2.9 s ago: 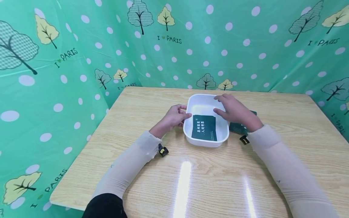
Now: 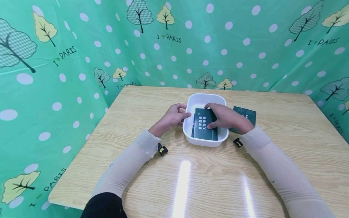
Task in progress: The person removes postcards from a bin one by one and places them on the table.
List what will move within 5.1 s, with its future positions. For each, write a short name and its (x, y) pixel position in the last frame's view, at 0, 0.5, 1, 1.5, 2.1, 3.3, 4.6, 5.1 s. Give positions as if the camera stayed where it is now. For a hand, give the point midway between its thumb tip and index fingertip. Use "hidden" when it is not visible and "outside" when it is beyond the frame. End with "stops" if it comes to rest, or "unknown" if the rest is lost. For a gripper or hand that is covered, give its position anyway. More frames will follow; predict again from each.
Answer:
dark green postcard with two lines of white text: (206, 124) (205, 122) (209, 116) (218, 106) (232, 99) (251, 105) (243, 119) (243, 121)
right hand: (205, 117) (205, 109) (212, 100) (224, 89) (241, 81) (257, 85) (246, 108) (245, 112)

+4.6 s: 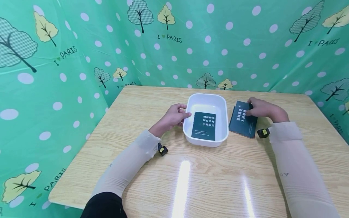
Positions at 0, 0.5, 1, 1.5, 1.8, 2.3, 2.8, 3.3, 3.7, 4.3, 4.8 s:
right hand: (246, 108) (245, 112) (243, 113) (243, 109) (237, 101) (218, 102) (206, 108) (202, 120) (203, 121) (203, 119) (204, 114)

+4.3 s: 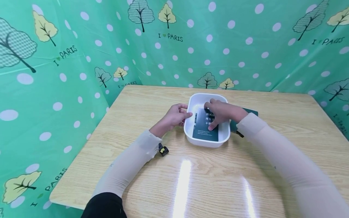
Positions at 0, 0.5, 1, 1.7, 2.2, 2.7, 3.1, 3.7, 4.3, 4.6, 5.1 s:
dark green postcard with three lines of white text: (207, 124) (208, 122) (209, 119) (214, 107) (228, 99) (242, 100) (248, 103) (245, 114) (244, 120) stops
right hand: (205, 119) (206, 114) (210, 106) (216, 91) (230, 81) (244, 83) (250, 87) (246, 99) (243, 108) (243, 110) (242, 111)

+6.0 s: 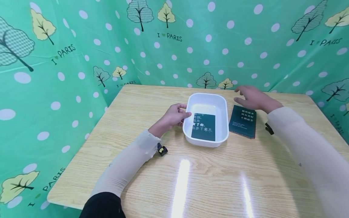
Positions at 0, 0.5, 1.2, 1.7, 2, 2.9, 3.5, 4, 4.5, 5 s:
dark green postcard with large faded lettering: (204, 127) (204, 127) (204, 127) (204, 127) (204, 127) (205, 124) (206, 120) (207, 111) (214, 106) (227, 99)
right hand: (233, 95) (219, 94) (204, 109) (200, 120) (200, 122) (202, 118) (205, 107) (207, 95) (215, 87) (232, 78)

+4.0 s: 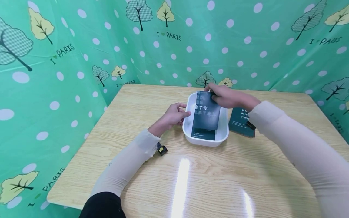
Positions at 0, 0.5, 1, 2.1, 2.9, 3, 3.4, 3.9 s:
dark green postcard with large faded lettering: (207, 111) (214, 105) (226, 98) (247, 105) (243, 117) stops
right hand: (207, 94) (215, 86) (232, 78) (253, 84) (243, 103) (242, 105) (242, 106) (241, 107)

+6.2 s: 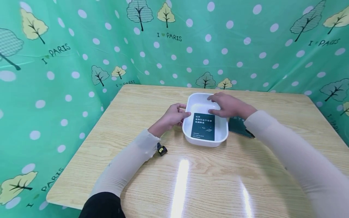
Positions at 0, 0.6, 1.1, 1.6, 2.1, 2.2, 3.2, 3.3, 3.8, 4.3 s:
dark green postcard with text and small drawing: (203, 127) (203, 127) (203, 126) (204, 125) (204, 122) (204, 122) (208, 106) (209, 103) (217, 90) (230, 89)
right hand: (207, 106) (202, 119) (202, 120) (202, 119) (202, 113) (202, 112) (208, 92) (209, 88) (220, 73) (234, 69)

